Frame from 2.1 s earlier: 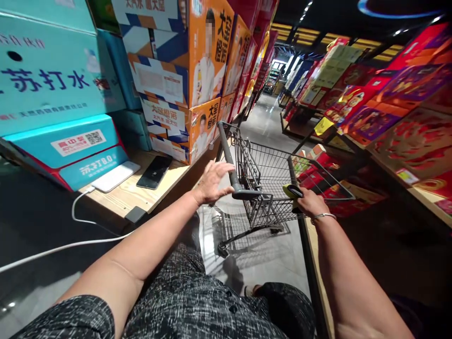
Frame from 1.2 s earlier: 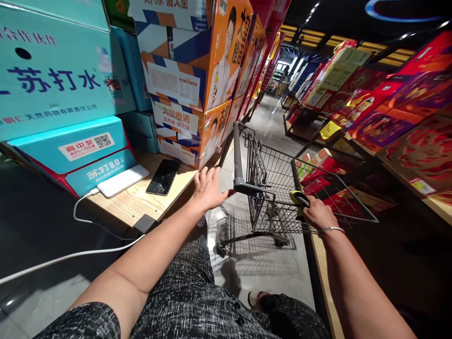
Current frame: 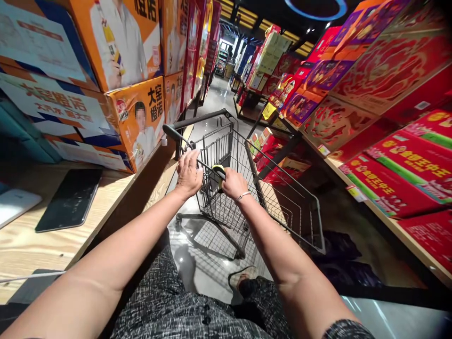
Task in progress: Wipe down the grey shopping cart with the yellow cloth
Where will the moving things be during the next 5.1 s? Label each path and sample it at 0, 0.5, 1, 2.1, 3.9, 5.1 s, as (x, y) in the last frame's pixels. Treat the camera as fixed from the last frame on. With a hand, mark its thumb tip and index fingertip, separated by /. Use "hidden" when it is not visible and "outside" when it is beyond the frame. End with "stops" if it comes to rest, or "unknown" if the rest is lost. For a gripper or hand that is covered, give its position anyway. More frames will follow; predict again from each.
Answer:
grey wire shopping cart: (237, 188) (232, 195) (228, 186) (229, 182) (234, 186) (233, 184)
yellow and grey cloth: (219, 172) (227, 142) (213, 183) (245, 159) (205, 216) (240, 213)
left hand: (201, 169)/(200, 151) (208, 158)/(208, 160) (207, 160)/(204, 158) (206, 160)/(206, 157) (206, 155)/(208, 156) (222, 166)/(220, 170)
right hand: (225, 180)/(224, 174) (230, 151)/(228, 137) (217, 186)/(210, 183) (237, 158)/(239, 157) (209, 221)/(204, 214) (240, 220)/(238, 212)

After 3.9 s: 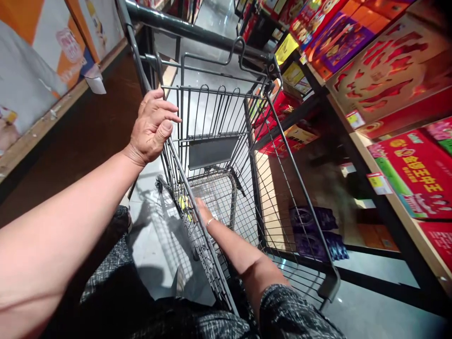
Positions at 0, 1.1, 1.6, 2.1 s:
yellow and grey cloth: (186, 203) (231, 197) (192, 214) (194, 223)
left hand: (171, 123)/(180, 123) (204, 149)/(203, 152) (198, 145)/(198, 149) (205, 177)/(212, 168)
right hand: (190, 210)/(185, 200) (230, 206)/(229, 194) (191, 213)/(186, 204) (197, 235)/(191, 218)

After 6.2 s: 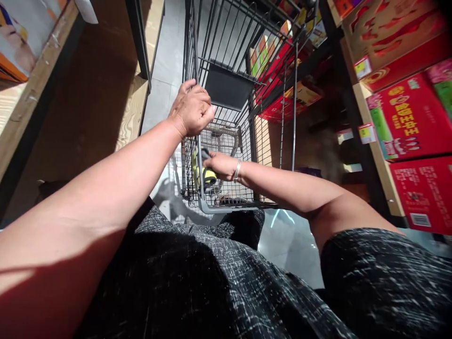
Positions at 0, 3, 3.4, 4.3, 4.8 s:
grey wire shopping cart: (230, 122) (242, 121) (246, 123) (243, 126) (268, 128)
yellow and grey cloth: (205, 172) (221, 188) (225, 206) (300, 180) (280, 106)
left hand: (217, 110)/(213, 120) (209, 96)/(201, 110) (213, 104)/(202, 116) (258, 140)/(244, 145) (249, 149)/(260, 126)
right hand: (195, 166)/(194, 159) (209, 182)/(210, 181) (241, 218)/(226, 207) (310, 186)/(299, 176) (278, 122)/(285, 102)

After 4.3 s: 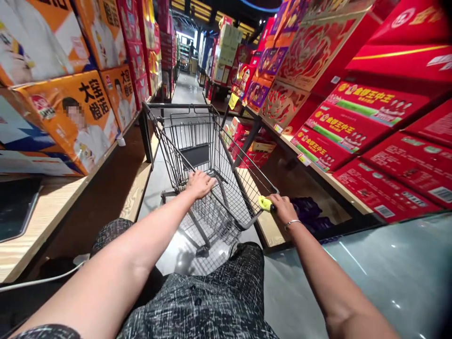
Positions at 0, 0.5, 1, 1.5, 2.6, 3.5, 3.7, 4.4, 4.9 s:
grey wire shopping cart: (208, 174) (219, 171) (224, 168) hidden (230, 172) (227, 172) (224, 170) (210, 172) (200, 169)
yellow and grey cloth: (266, 203) (224, 159) (223, 162) (152, 176) (184, 180) (217, 175) (253, 177) (166, 180) (184, 196)
left hand: (216, 179)/(212, 185) (207, 184)/(210, 170) (159, 166)/(166, 153) unknown
right hand: (275, 205)/(265, 201) (226, 167)/(227, 156) (228, 170)/(229, 157) (171, 181)/(152, 174) (185, 189)/(177, 186) (224, 185)/(216, 173) (256, 188)/(252, 176) (165, 193)/(154, 189) unknown

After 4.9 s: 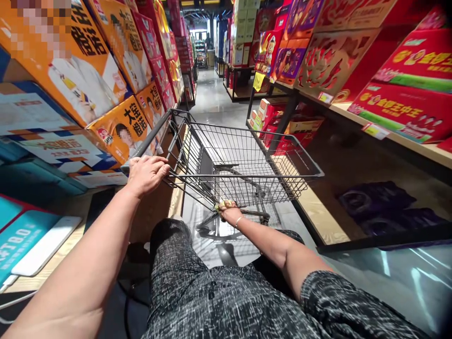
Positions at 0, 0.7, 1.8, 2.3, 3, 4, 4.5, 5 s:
grey wire shopping cart: (230, 165) (230, 163) (223, 160) (224, 159) (225, 156) (227, 154) (224, 155) (231, 152)
yellow and grey cloth: (218, 193) (238, 208) (235, 178) (251, 208) (256, 207) (285, 175) (291, 177) (266, 202)
left hand: (169, 166)/(167, 171) (202, 184)/(204, 173) (215, 181)/(219, 168) (215, 186)/(220, 175) (218, 185)/(222, 176) (216, 168)/(217, 167) (218, 169)/(219, 157) (237, 172)/(240, 157)

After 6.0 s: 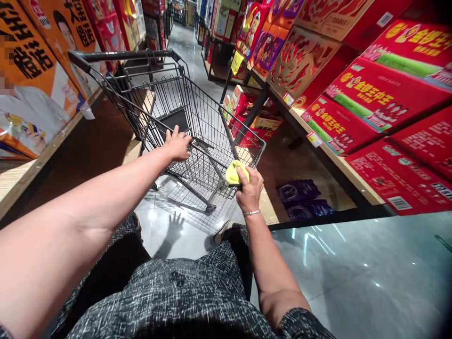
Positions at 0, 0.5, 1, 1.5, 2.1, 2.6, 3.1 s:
grey wire shopping cart: (191, 134) (193, 135) (185, 131) (178, 136) (168, 137) (166, 141) (162, 143)
yellow and grey cloth: (236, 173) (244, 175) (220, 171) (227, 165) (172, 181) (174, 213) (174, 199)
left hand: (189, 154)/(192, 142) (195, 164)/(207, 145) (196, 167)/(205, 149) (178, 176)/(185, 167) (157, 162)/(170, 169) (141, 169)/(151, 184) (157, 177)/(167, 183)
right hand: (241, 188)/(234, 172) (251, 182)/(244, 172) (229, 181)/(222, 166) (236, 174)/(227, 162) (176, 190)/(162, 182) (177, 220)/(170, 220) (174, 205)/(166, 205)

